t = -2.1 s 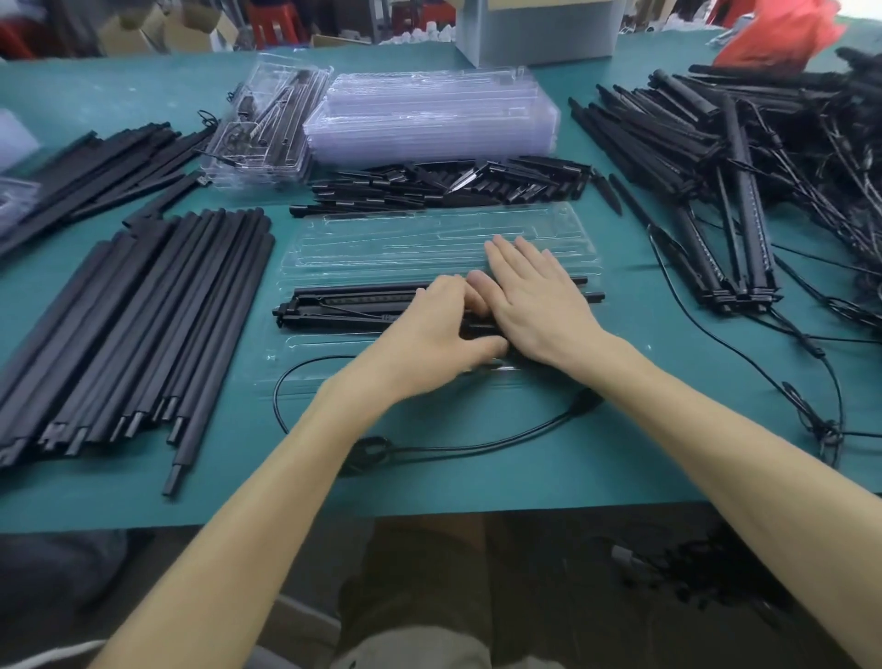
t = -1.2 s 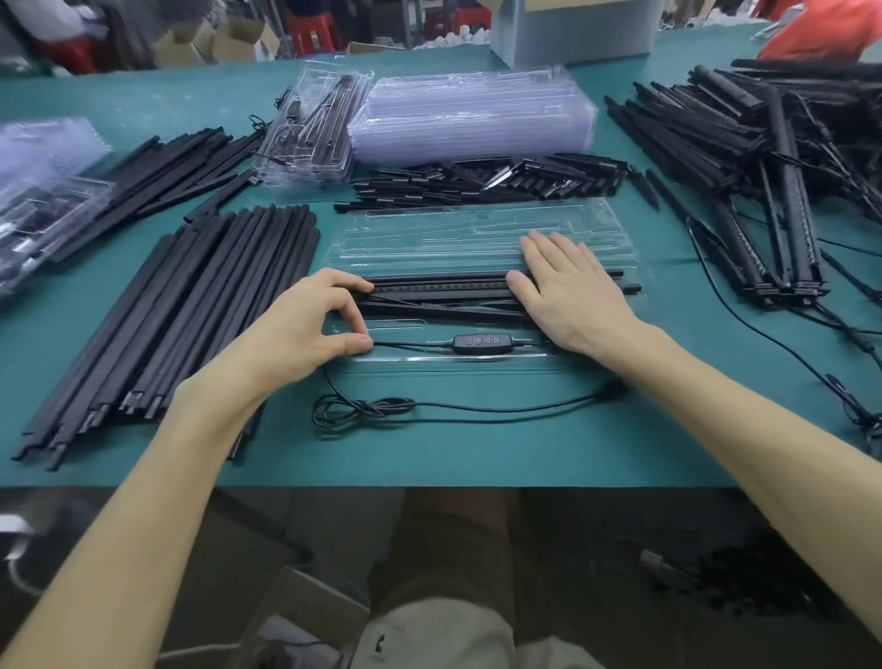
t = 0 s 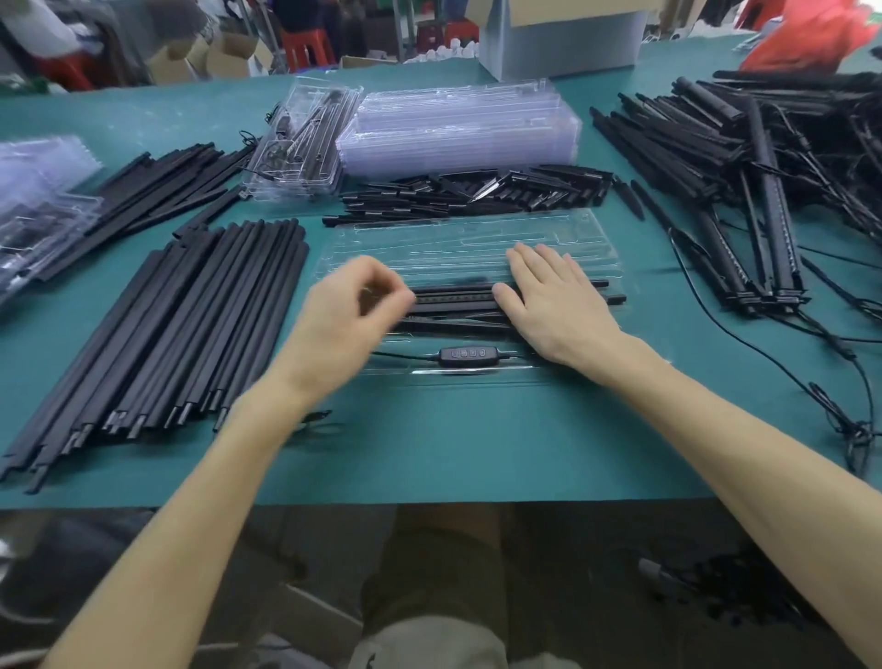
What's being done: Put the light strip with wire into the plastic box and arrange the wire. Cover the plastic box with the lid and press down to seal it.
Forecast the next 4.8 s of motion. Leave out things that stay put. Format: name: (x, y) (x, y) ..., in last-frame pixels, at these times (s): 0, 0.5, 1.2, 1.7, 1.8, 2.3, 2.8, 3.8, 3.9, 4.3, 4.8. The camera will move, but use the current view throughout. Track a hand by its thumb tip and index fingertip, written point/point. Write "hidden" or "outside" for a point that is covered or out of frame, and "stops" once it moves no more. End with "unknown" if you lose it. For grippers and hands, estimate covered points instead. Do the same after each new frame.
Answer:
left hand: (412, 296)/(405, 298) (217, 293)/(210, 267) (341, 363)/(333, 348) (302, 359)/(310, 346) (288, 361)/(295, 352) (313, 280)/(323, 280) (464, 217)/(457, 216) (478, 198)/(467, 185) (477, 189)/(469, 165) (478, 173)/(478, 149) (479, 201)/(471, 170)
right hand: (500, 284)/(513, 248) (500, 283)/(513, 247) (498, 283)/(511, 246) (496, 283)/(510, 247) (496, 284)/(510, 248) (495, 284)/(509, 246) (496, 285)/(512, 242) (500, 282)/(517, 236) stops

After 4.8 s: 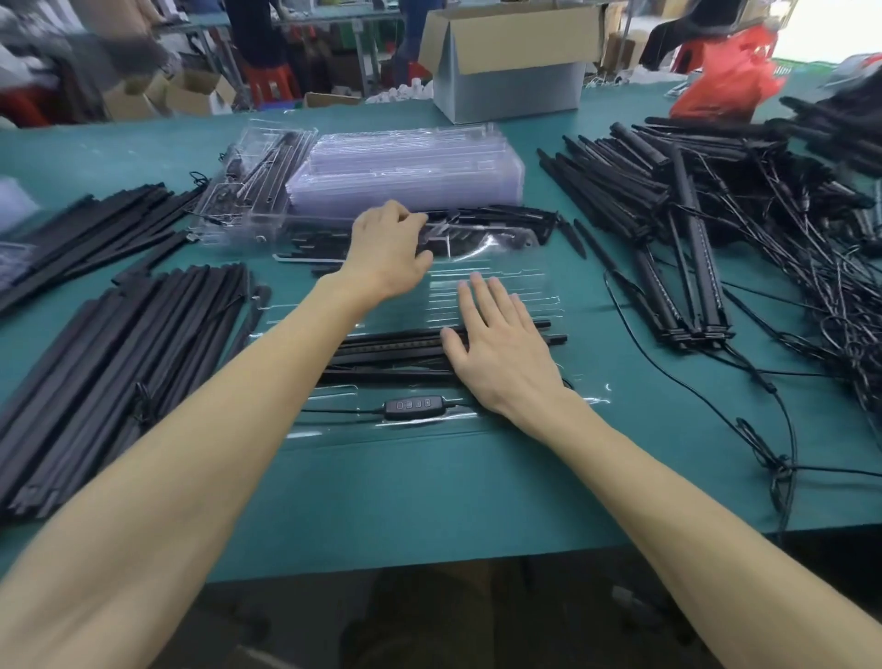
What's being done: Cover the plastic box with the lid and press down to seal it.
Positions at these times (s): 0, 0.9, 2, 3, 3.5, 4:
clear plastic clamshell box: (411, 338) (408, 336) (401, 358) (416, 366) stops
left hand: (427, 246)/(420, 215) (429, 212)/(430, 197) (433, 295)/(437, 296) (441, 379)/(448, 335) (446, 390)/(448, 337) (451, 408)/(460, 338)
right hand: (448, 326)/(468, 278) (446, 328)/(465, 274) (446, 340)/(468, 348) (537, 397)/(517, 384) (530, 430)/(516, 383) (532, 437)/(513, 383)

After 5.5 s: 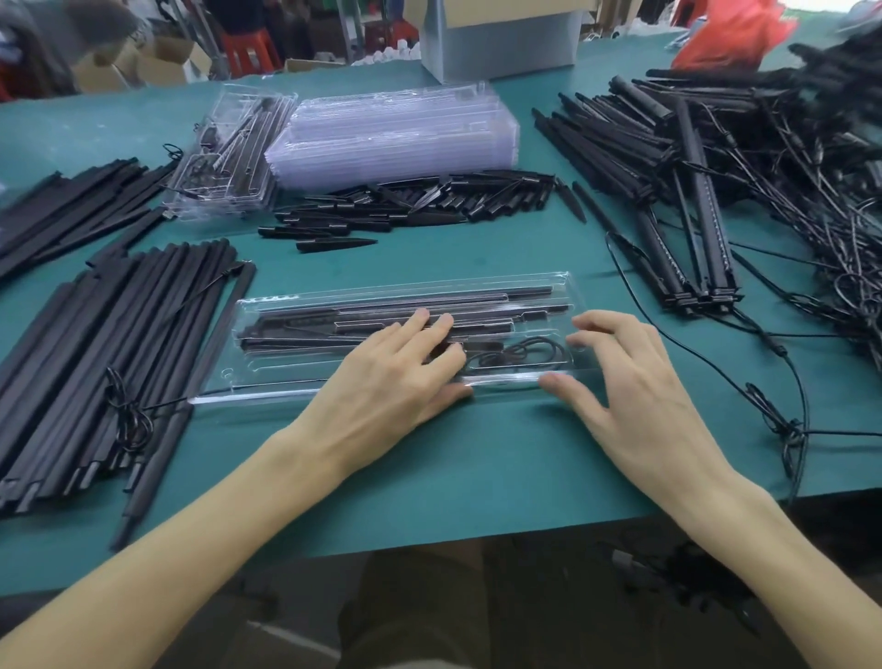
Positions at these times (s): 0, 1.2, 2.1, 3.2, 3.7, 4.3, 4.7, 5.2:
left hand: (456, 384)/(441, 353) (431, 366)/(437, 340) (428, 368)/(432, 348) (422, 362)/(433, 330) (421, 364)/(433, 330) (420, 371)/(427, 343) (423, 369)/(428, 349) (426, 369)/(430, 353)
right hand: (547, 379)/(571, 349) (568, 331)/(565, 347) (574, 343)/(560, 345) (561, 346)/(565, 367) (557, 345)/(555, 354) (556, 352)/(554, 357) (558, 353)/(555, 359) (568, 354)/(562, 360)

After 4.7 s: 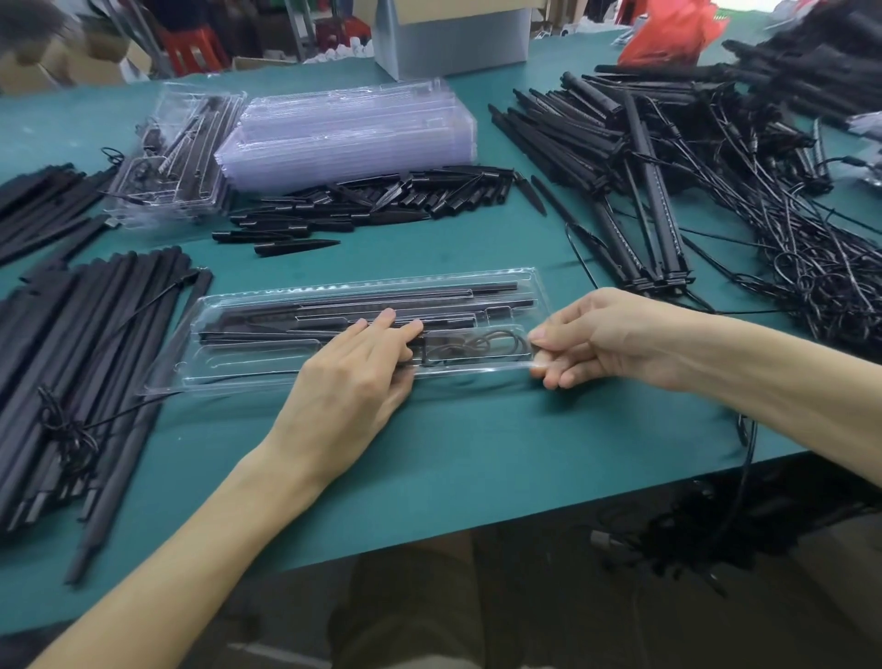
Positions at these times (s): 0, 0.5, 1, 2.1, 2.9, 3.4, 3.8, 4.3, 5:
clear plastic clamshell box: (361, 330) (362, 330) (362, 329) (396, 314) (411, 311) (413, 300) stops
black light strip with wire: (361, 321) (362, 322) (363, 321) (396, 309) (408, 306) (410, 295) stops
left hand: (399, 368)/(402, 347) (401, 368)/(405, 352) (402, 368)/(405, 351) (368, 331)/(377, 330) (376, 302)/(380, 326) (390, 298)/(381, 317) (386, 290)/(387, 310) (385, 299)/(386, 319) (385, 312)/(388, 326)
right hand: (531, 343)/(529, 350) (540, 344)/(535, 350) (540, 346)/(538, 354) (542, 298)/(561, 270) (456, 297)/(450, 319) (450, 294)/(450, 312) stops

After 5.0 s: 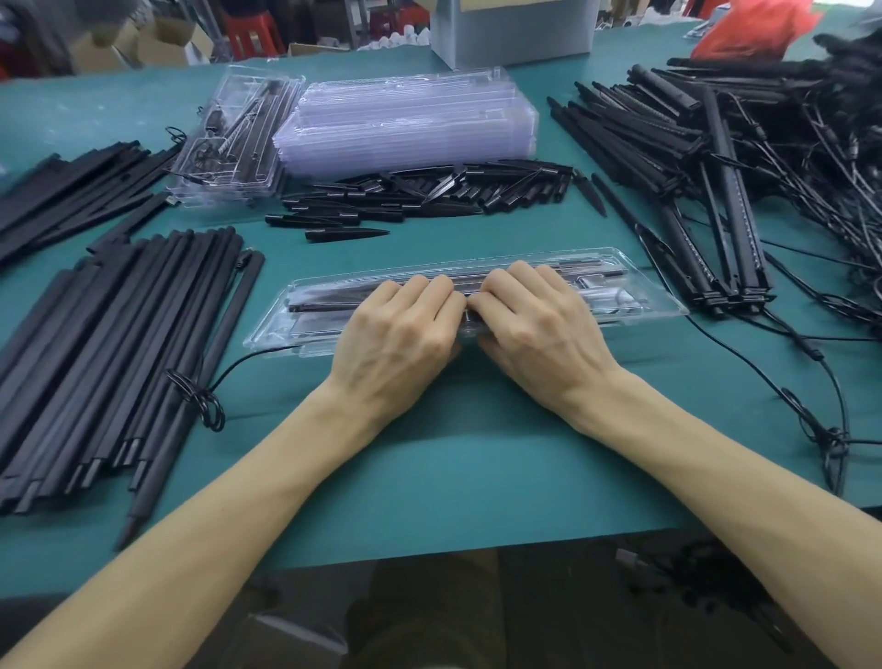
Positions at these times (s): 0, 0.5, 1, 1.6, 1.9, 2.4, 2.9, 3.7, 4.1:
left hand: (433, 308)/(435, 323) (440, 304)/(438, 316) (446, 310)/(439, 323) (437, 309)/(438, 315) (443, 310)/(438, 320) (446, 309)/(441, 317) (443, 316)/(441, 321) (439, 313)/(441, 315) (411, 317)/(434, 293)
right hand: (501, 298)/(497, 315) (500, 299)/(496, 316) (495, 302)/(497, 320) (498, 301)/(497, 316) (495, 305)/(495, 318) (495, 309)/(495, 315) (494, 313)/(494, 318) (491, 304)/(493, 316) (502, 325)/(494, 306)

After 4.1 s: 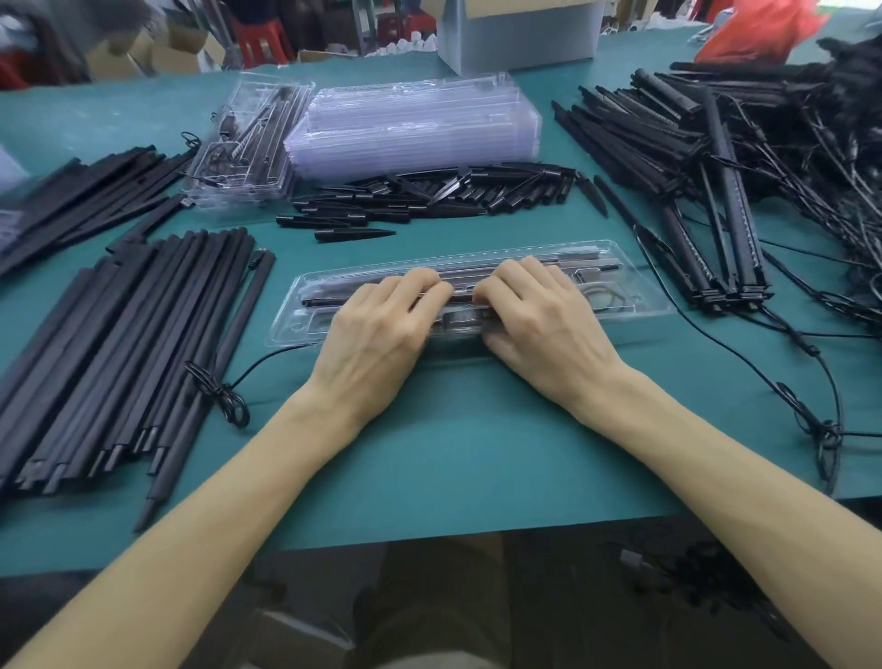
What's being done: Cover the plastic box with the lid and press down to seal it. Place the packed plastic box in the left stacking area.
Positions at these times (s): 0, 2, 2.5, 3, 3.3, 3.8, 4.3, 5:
clear plastic clamshell box: (466, 295) hidden hidden hidden outside (246, 147) (219, 122) (232, 123)
black light strip with wire: (463, 288) hidden hidden hidden outside (258, 143) (233, 120) (245, 122)

